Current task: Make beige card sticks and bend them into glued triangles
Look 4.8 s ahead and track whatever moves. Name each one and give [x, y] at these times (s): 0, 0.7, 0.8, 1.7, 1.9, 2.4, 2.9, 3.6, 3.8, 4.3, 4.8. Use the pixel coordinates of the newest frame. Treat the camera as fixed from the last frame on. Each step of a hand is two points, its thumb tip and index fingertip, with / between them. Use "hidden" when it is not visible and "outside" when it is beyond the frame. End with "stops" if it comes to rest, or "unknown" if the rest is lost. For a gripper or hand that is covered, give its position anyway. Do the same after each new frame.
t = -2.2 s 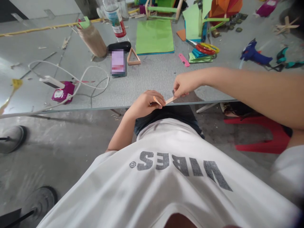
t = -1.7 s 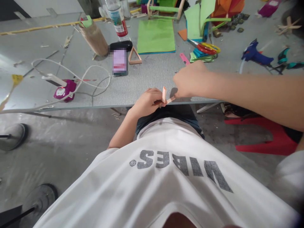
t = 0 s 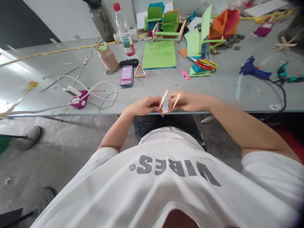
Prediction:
beige card stick: [166, 110] [165, 109] [164, 108] [164, 108] [163, 108] [164, 108] [165, 104] [166, 104] [166, 103] [166, 84] [164, 90]
left hand: [162, 112]/[159, 110] [156, 109]/[158, 111] [156, 109]/[159, 111] [155, 108]/[157, 110] [155, 108]/[157, 111] [153, 108]/[155, 112] [153, 108]/[155, 111] [160, 111]/[160, 112] [159, 109]/[160, 110] [165, 76]/[168, 75] [162, 75]/[170, 80]
right hand: [169, 111]/[171, 114] [168, 110]/[170, 112] [168, 109]/[170, 112] [169, 109]/[171, 112] [168, 109]/[170, 112] [168, 108]/[170, 111] [168, 109]/[170, 112] [169, 109]/[171, 112] [169, 106]/[171, 110] [166, 90]/[170, 94] [164, 96]/[166, 99]

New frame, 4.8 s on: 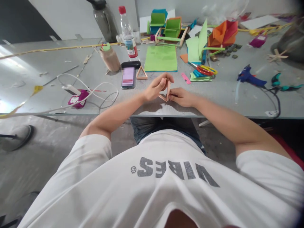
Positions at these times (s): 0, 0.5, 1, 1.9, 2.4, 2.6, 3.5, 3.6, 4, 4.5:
beige card stick: [166, 92] [168, 93] [162, 93] [157, 93] [157, 93] [158, 93] [158, 93] stops
left hand: [166, 78]/[172, 83] [174, 88]/[172, 90] [164, 77]/[162, 86] [151, 77]/[155, 86] [153, 77]/[156, 87] [155, 81]/[157, 90] [156, 82]/[157, 89] [161, 83]/[159, 90] [162, 86]/[159, 92] [163, 86]/[159, 91]

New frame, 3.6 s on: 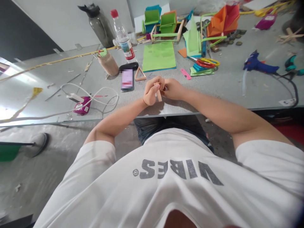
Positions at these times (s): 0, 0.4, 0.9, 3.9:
beige card stick: [159, 94] [160, 95] [159, 95] [155, 79]
left hand: [158, 82]/[157, 90] [160, 85]/[158, 92] [161, 85]/[158, 91] [163, 72]/[154, 84]

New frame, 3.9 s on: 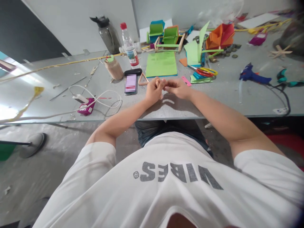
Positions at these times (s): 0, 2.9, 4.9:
beige card stick: [158, 84] [174, 84] [177, 87]
blue hot glue gun: [252, 75] hidden [193, 73]
left hand: [165, 78]/[156, 88] [183, 79]/[174, 83] [184, 81]/[175, 85]

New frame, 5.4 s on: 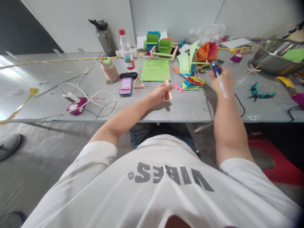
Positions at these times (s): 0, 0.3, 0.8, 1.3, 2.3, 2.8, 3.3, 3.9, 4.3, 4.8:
beige card stick: [169, 89] [169, 89] [164, 84] [168, 84] [167, 82] [169, 83] [168, 84] [169, 84] [169, 84] [170, 89]
blue hot glue gun: [216, 69] [218, 75] [221, 84] stops
left hand: [178, 85]/[167, 89] [178, 84]/[167, 89] [171, 79]/[165, 85] unknown

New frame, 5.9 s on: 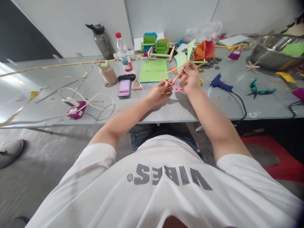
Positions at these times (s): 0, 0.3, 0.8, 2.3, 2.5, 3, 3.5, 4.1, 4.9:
beige card stick: [171, 75] [173, 75] [170, 75] [172, 76] [170, 74] [173, 77] [168, 78] [167, 81] [170, 80]
left hand: [171, 81]/[170, 82] [173, 80]/[171, 84] [173, 85]/[169, 83] [172, 81]/[169, 83] [165, 76]/[167, 79] [170, 82]/[171, 84] [154, 77]/[159, 81] [167, 85]/[162, 85] [169, 86]/[167, 84]
right hand: [185, 63]/[185, 68] [184, 63]/[183, 69] [183, 64]/[181, 69] [183, 65]/[183, 70] [184, 65]/[184, 69] [183, 65]/[182, 69] [179, 65]/[179, 69] [174, 69]/[173, 71] [177, 66]/[178, 68]

